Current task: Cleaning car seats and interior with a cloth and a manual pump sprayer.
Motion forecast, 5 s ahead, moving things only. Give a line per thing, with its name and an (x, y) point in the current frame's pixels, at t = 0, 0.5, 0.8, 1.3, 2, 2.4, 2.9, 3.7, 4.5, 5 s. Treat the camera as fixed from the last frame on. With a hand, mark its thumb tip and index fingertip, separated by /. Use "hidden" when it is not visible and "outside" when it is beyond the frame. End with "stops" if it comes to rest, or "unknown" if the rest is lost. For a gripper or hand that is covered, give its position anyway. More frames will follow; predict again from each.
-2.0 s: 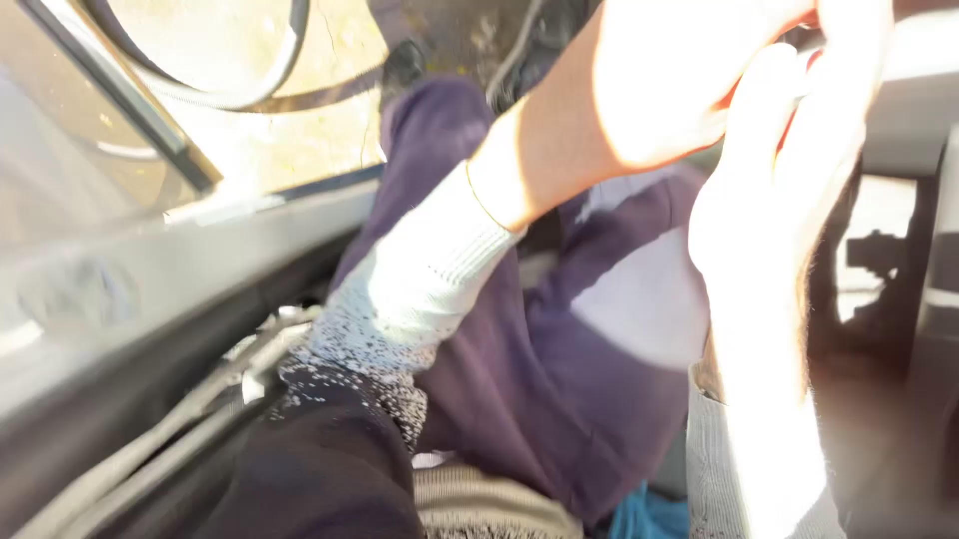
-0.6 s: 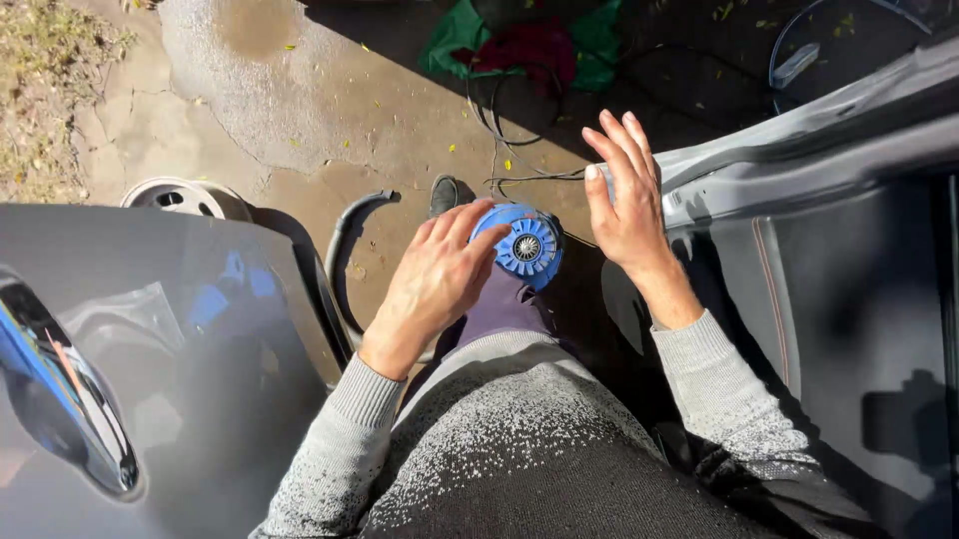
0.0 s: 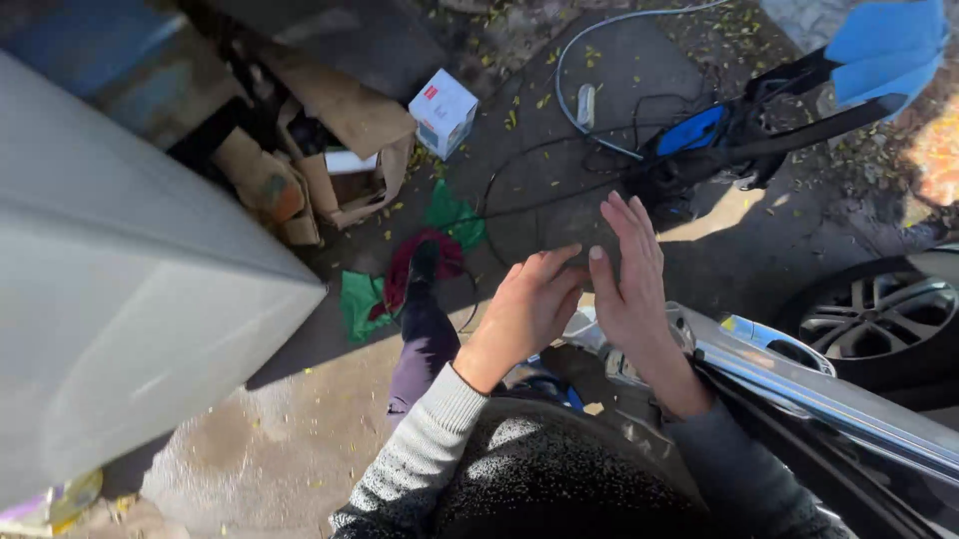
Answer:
left hand: (577, 299)/(588, 277) (707, 42)/(730, 30) outside outside outside outside outside outside outside outside
right hand: (597, 241)/(606, 199) (730, 159)/(769, 148) (819, 57)/(853, 60) outside outside outside outside outside outside outside

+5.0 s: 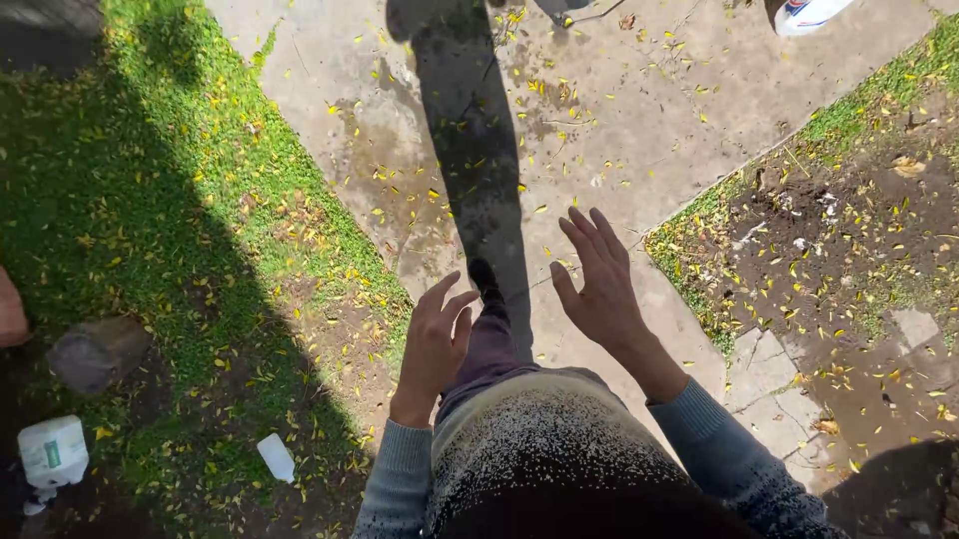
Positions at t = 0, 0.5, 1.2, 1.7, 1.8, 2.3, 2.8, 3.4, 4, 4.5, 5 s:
left hand: (468, 311)/(473, 293) outside outside outside outside outside outside outside outside outside outside
right hand: (555, 269)/(564, 221) outside outside outside outside outside outside outside outside outside outside

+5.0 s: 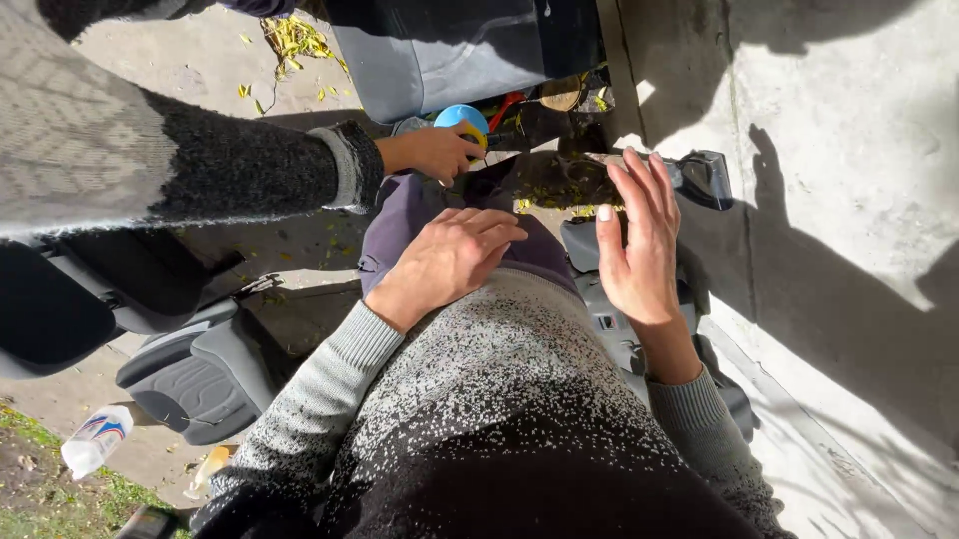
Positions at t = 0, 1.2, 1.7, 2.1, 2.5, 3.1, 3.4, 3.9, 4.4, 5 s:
left hand: (504, 252)/(519, 233) (477, 301)/(481, 287) (511, 268)/(516, 255) (471, 246)/(473, 230) (409, 212)/(410, 188) (390, 193)/(399, 169) (400, 195)/(415, 174) (484, 247)/(493, 225) (527, 275)/(535, 255) (523, 279)/(531, 255)
right hand: (603, 206)/(613, 163) (555, 82)/(580, 57) (586, 198)/(583, 201) (624, 238)/(620, 238) (626, 221)/(622, 220) (569, 278)/(566, 274) (562, 288)/(560, 283) (593, 288)/(586, 282) (600, 263)/(608, 244) (582, 257)/(590, 232)

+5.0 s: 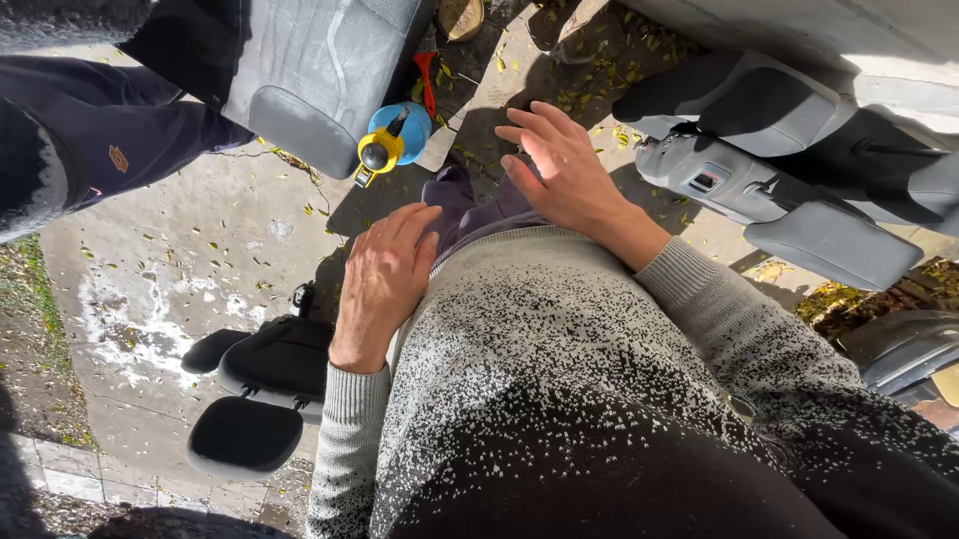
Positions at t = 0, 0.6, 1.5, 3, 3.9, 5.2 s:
blue and yellow pump sprayer: (391, 141) (391, 141) (391, 141) (391, 141) (405, 138) (317, 245)
left hand: (435, 238)/(431, 209) (444, 240)/(442, 214) (416, 251)/(411, 225) (361, 263)/(352, 244) (411, 169)/(391, 147) (382, 267)/(372, 257)
right hand: (507, 165)/(502, 132) (540, 178)/(532, 149) (532, 180)/(518, 158) (498, 199)/(487, 171) (527, 217)/(516, 190) (365, 236)/(362, 216)

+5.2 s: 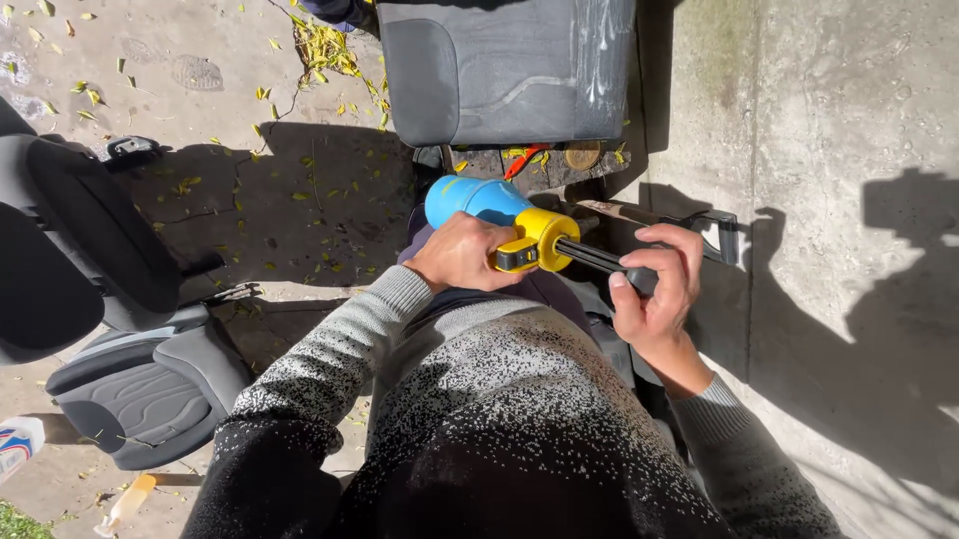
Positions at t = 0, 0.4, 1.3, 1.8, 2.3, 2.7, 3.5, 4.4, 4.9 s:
blue and yellow pump sprayer: (506, 222) (542, 215) (658, 180) (614, 178) (606, 168) (564, 167) (542, 219) (371, 213) (356, 149)
left hand: (531, 282)/(514, 263) (541, 277)/(525, 257) (616, 253)/(607, 225) (598, 249)/(595, 217) (581, 242)/(577, 212) (550, 249)/(552, 213) (524, 278)/(512, 260) (389, 220)/(372, 227) (363, 147)/(357, 147)
right hand: (603, 270)/(619, 258) (597, 257)/(613, 253) (708, 213)/(730, 198) (654, 215)/(654, 197) (658, 224)/(665, 212) (605, 226)/(603, 211) (588, 248)/(581, 234) (585, 251)/(597, 217) (557, 299)/(573, 267)

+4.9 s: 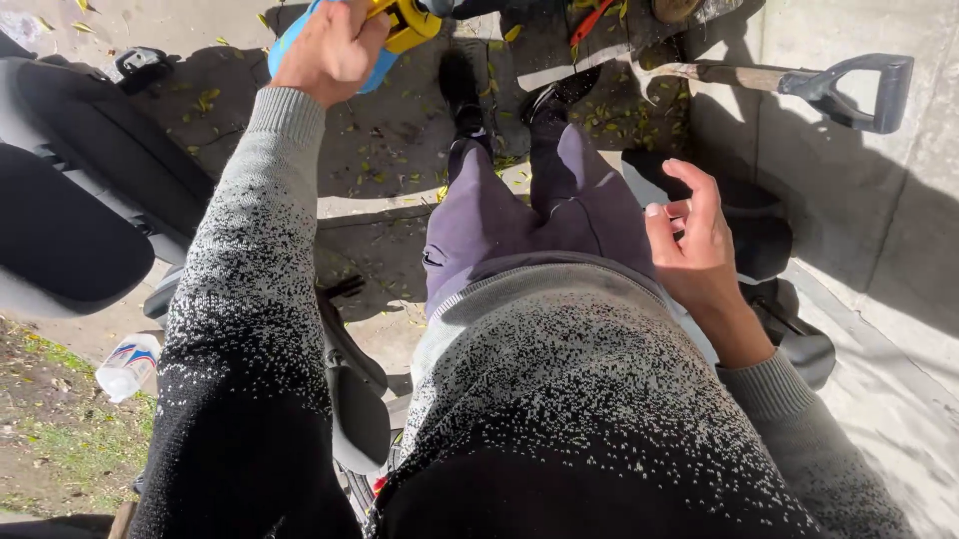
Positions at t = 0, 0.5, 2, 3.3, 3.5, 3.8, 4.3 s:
blue and yellow pump sprayer: (375, 27) (318, 26) (400, 94) (372, 27) (366, 24) outside (306, 2)
left hand: (383, 23)/(375, 25) outside/(303, 7) (392, 112)/(377, 126) (377, 14)/(368, 38) (381, 15)/(367, 37) outside outside
right hand: (652, 210)/(675, 165) (651, 194)/(674, 148) (487, 36)/(466, 59) outside outside outside (553, 47)/(537, 55)

